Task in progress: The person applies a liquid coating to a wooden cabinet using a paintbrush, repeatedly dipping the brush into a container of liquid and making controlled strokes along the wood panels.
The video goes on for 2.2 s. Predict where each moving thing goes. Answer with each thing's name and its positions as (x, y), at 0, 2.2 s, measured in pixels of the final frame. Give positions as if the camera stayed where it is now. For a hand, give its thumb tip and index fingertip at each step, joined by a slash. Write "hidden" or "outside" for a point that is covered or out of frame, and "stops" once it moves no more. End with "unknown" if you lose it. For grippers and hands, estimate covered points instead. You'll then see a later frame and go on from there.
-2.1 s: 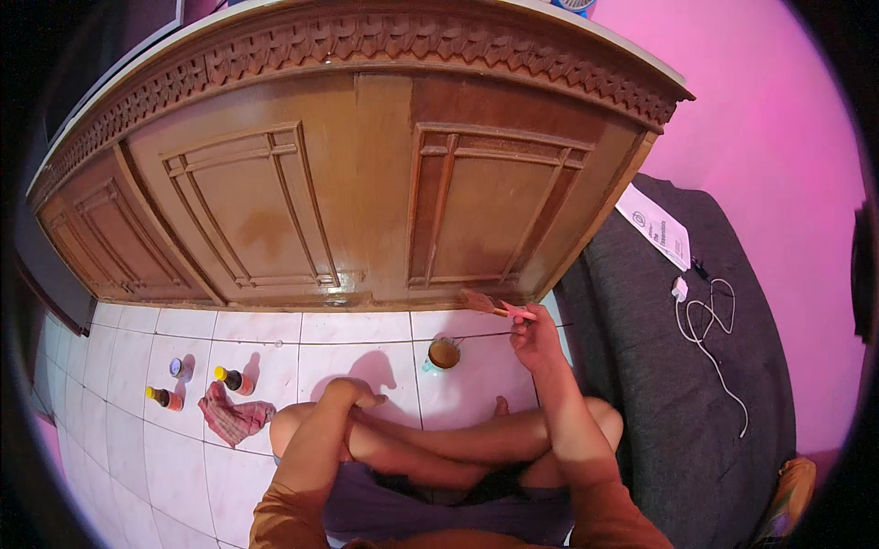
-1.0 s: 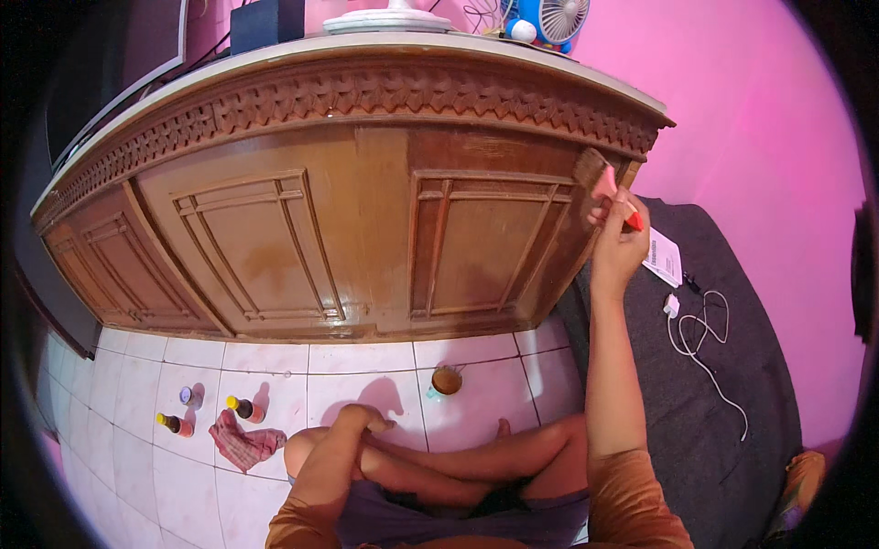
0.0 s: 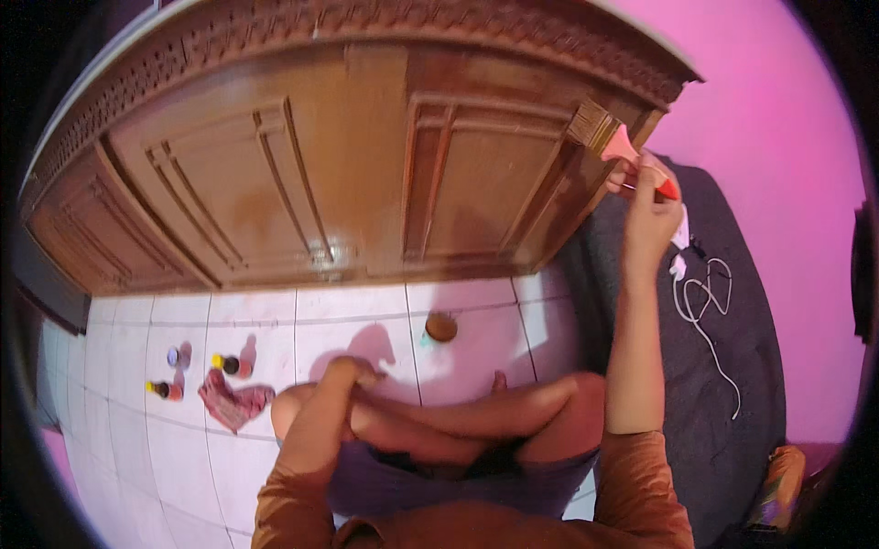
pink-handled paintbrush: (618, 144) (477, 318)
right hand: (642, 162)/(632, 156) (504, 307)/(498, 315)

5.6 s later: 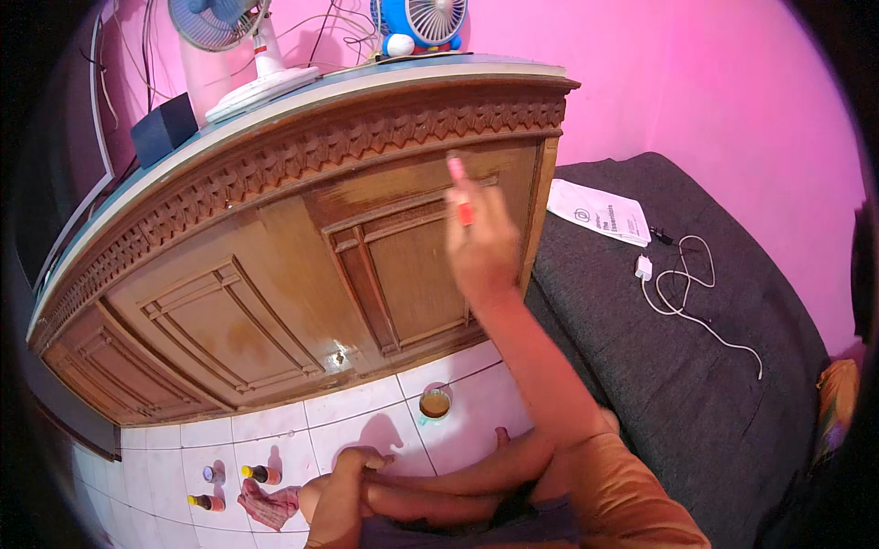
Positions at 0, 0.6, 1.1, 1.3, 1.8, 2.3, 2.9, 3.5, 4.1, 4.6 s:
pink-handled paintbrush: (457, 176) (485, 183) (322, 222) (279, 241) (438, 189) (270, 242) (377, 208) (412, 203) (335, 233) (365, 236)
right hand: (454, 199)/(464, 164) (500, 200)/(496, 189) (324, 247)/(324, 215) (286, 269)/(284, 244) (443, 206)/(446, 190) (274, 272)/(274, 242) (380, 241)/(377, 207) (409, 234)/(401, 202) (352, 260)/(342, 232) (377, 246)/(377, 241)

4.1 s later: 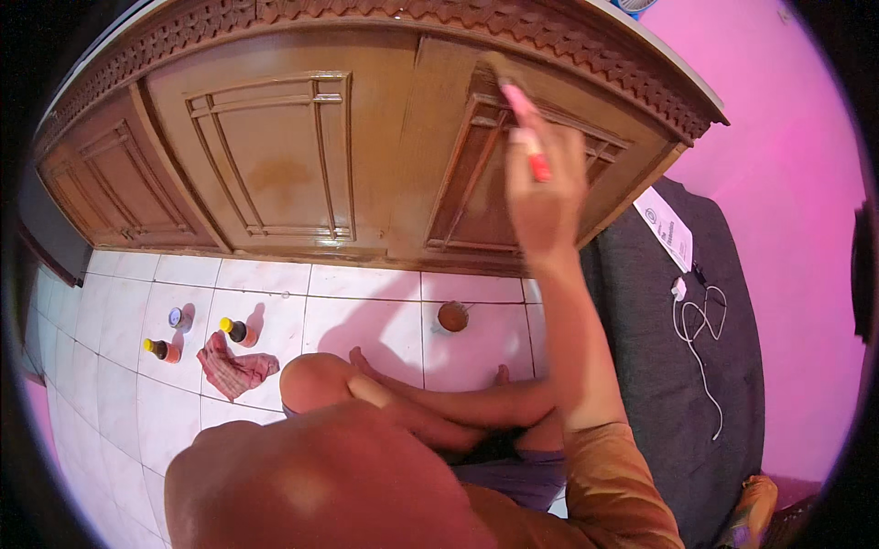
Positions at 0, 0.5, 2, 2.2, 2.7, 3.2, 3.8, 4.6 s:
pink-handled paintbrush: (518, 104) (533, 125) (636, 168) (659, 181) (659, 179) (673, 171) (606, 128) (481, 116)
left hand: outside outside (391, 348)/(375, 350) (388, 366)/(372, 358) (382, 366)/(355, 353) (378, 368)/(357, 366) (378, 365)/(357, 363) (386, 364)/(368, 360)
right hand: (520, 139)/(526, 108) (542, 140)/(539, 135) (657, 183)/(650, 171) (668, 193)/(663, 182) (658, 192)/(661, 180) (660, 186)/(674, 168) (607, 158)/(615, 133) (478, 171)/(488, 127)

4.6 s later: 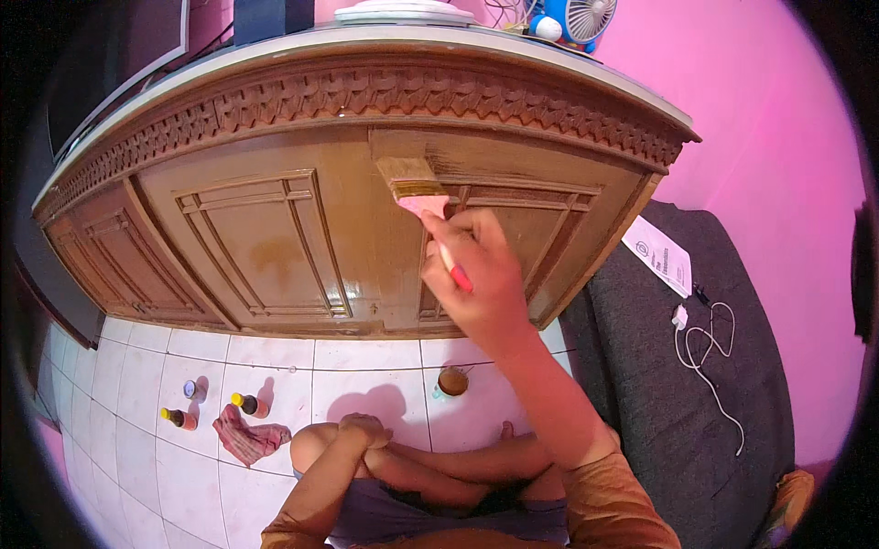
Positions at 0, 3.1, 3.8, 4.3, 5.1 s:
pink-handled paintbrush: (424, 207) (602, 219) (614, 209) (616, 208) (427, 194)
right hand: (431, 261)/(431, 218) (611, 241)/(609, 215) (614, 225)/(609, 206) (606, 227)/(606, 201) (450, 230)/(440, 200)

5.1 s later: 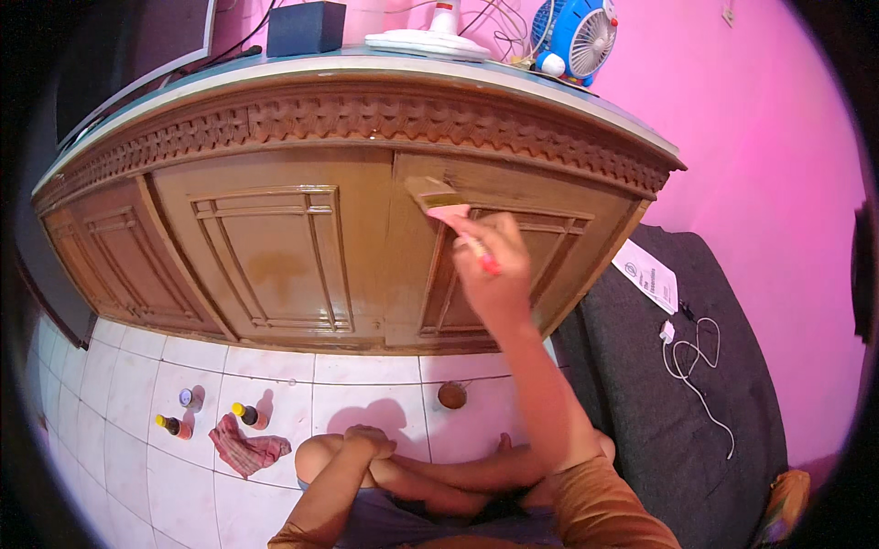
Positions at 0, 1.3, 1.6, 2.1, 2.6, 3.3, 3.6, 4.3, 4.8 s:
pink-handled paintbrush: (449, 215) (565, 224) (491, 214) (567, 222) (485, 364) (459, 386) (459, 385) (477, 387) (488, 391)
right hand: (467, 249)/(461, 221) (568, 245)/(569, 222) (489, 244)/(495, 220) (578, 236)/(575, 226) (505, 365)/(501, 359) (453, 386)/(466, 383) (452, 385)/(464, 383) (499, 374)/(496, 381) (514, 385)/(507, 390)

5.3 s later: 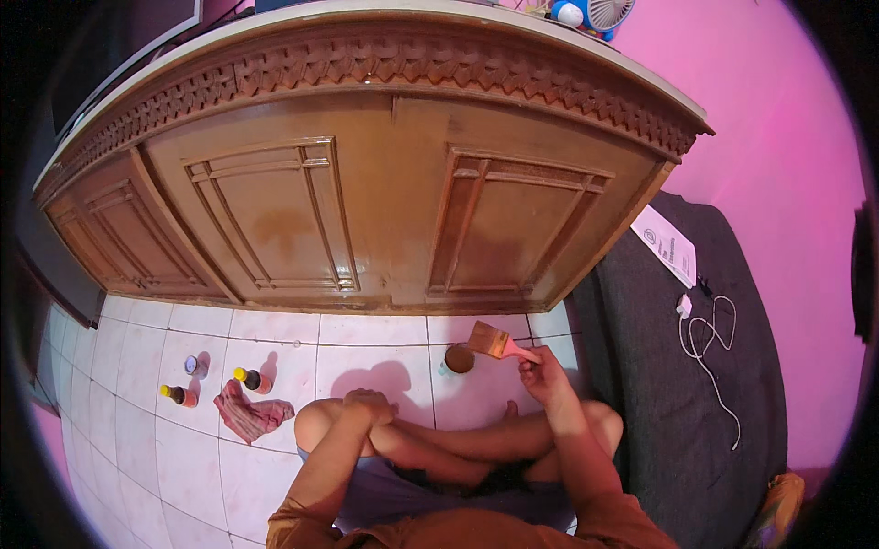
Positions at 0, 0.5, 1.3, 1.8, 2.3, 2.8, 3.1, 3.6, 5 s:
pink-handled paintbrush: (505, 346) (507, 198) (501, 147) (553, 177) (539, 156) (456, 143) (468, 182) (427, 135) (433, 199)
right hand: (534, 347)/(526, 350) (552, 217)/(535, 210) (528, 168)/(523, 156) (569, 198)/(567, 194) (554, 174)/(550, 166) (482, 164)/(481, 157) (490, 208)/(494, 202) (431, 174)/(435, 155) (438, 241)/(436, 213)

